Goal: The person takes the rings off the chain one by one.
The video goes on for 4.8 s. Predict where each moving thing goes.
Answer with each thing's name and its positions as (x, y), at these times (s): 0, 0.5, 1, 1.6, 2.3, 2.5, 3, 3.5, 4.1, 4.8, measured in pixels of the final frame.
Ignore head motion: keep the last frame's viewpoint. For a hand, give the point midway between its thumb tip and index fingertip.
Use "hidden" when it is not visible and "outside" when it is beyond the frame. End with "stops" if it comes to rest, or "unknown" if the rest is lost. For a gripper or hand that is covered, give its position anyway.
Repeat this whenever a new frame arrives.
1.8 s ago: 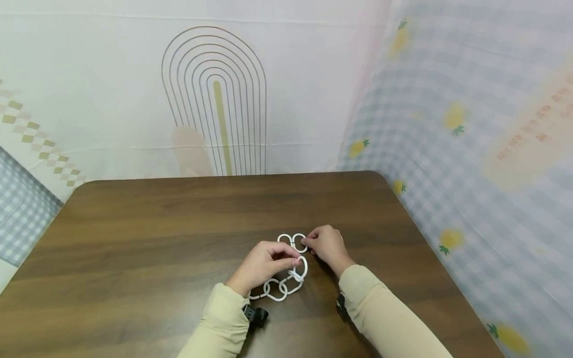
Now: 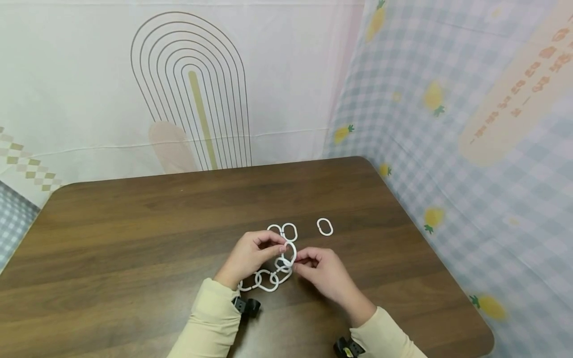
right hand: (294, 264) (292, 269) (292, 270) (295, 260) (280, 267) (280, 267) (279, 270) (285, 271) (288, 277) (290, 274)

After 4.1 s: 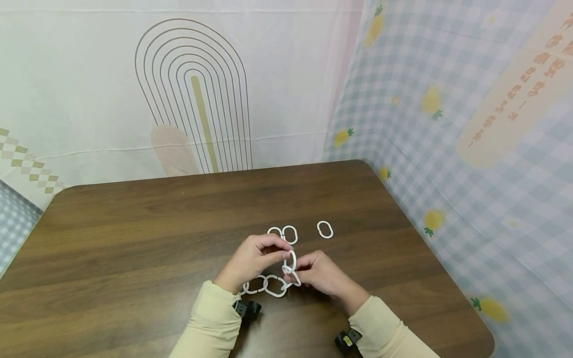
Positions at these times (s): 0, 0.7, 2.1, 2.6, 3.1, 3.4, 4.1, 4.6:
white oval plastic ring: (292, 275) (295, 275) (295, 267) (297, 263) (299, 261) stops
right hand: (289, 279) (290, 276) (299, 267) (302, 264) (303, 264) stops

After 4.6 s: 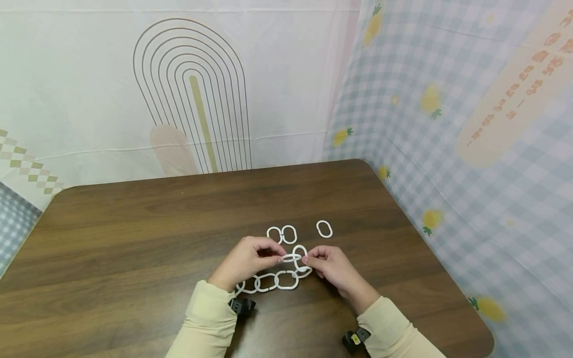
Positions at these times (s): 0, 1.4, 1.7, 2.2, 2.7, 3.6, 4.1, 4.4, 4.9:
white plastic ring chain: (273, 281) (277, 280) (279, 281) (283, 284) (285, 285) (291, 286) stops
white oval plastic ring: (291, 258) (285, 247) (288, 242) (294, 237) (296, 236) (301, 234) stops
white oval plastic ring: (300, 257) (303, 266) (302, 269) (302, 272) (302, 275) stops
left hand: (287, 258) (280, 247) (284, 242) (290, 238) (292, 238) (299, 233) stops
right hand: (306, 260) (308, 271) (308, 274) (308, 277) stops

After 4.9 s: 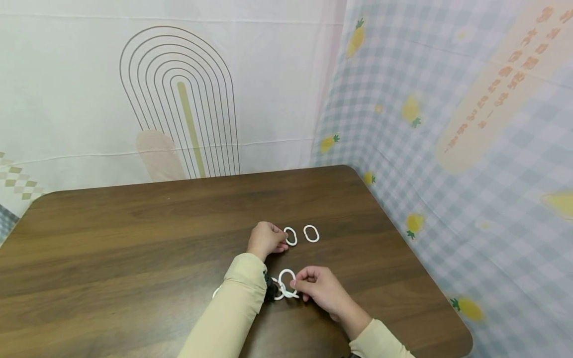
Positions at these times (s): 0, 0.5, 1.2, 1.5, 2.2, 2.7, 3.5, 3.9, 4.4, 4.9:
white plastic ring chain: (280, 288) (280, 290) (280, 290) (280, 290) (277, 291) (273, 290) (269, 289) (268, 290) (271, 293) (270, 295)
white oval plastic ring: (287, 281) (287, 282) (288, 282) (288, 281) (289, 279) (289, 275) (282, 270) (280, 270) stops
left hand: (289, 236) (288, 237) (290, 237) (289, 239) (288, 237) (284, 244) (284, 255) (287, 269) (290, 277) (291, 280)
right hand: (294, 284) (294, 284) (294, 284) (294, 285) (295, 283) (294, 278) (289, 272) (286, 271) (286, 267) (285, 266)

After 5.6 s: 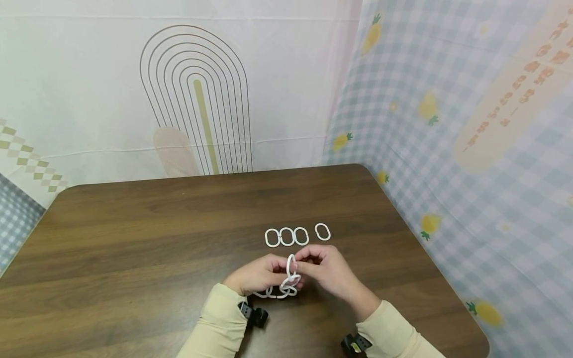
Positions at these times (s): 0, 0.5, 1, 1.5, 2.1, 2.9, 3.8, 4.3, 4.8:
white plastic ring chain: (278, 290) (278, 290) (278, 289) (278, 286) (278, 285) (271, 284) stops
white oval plastic ring: (291, 266) (297, 278) (303, 289) (304, 291) (307, 290) (306, 273) (300, 271) stops
left hand: (302, 280) (298, 279) (296, 275) (294, 271) (292, 271) (285, 270) (283, 269) stops
right hand: (294, 264) (298, 268) (302, 277) (309, 281) (308, 283) (308, 275) (306, 274) stops

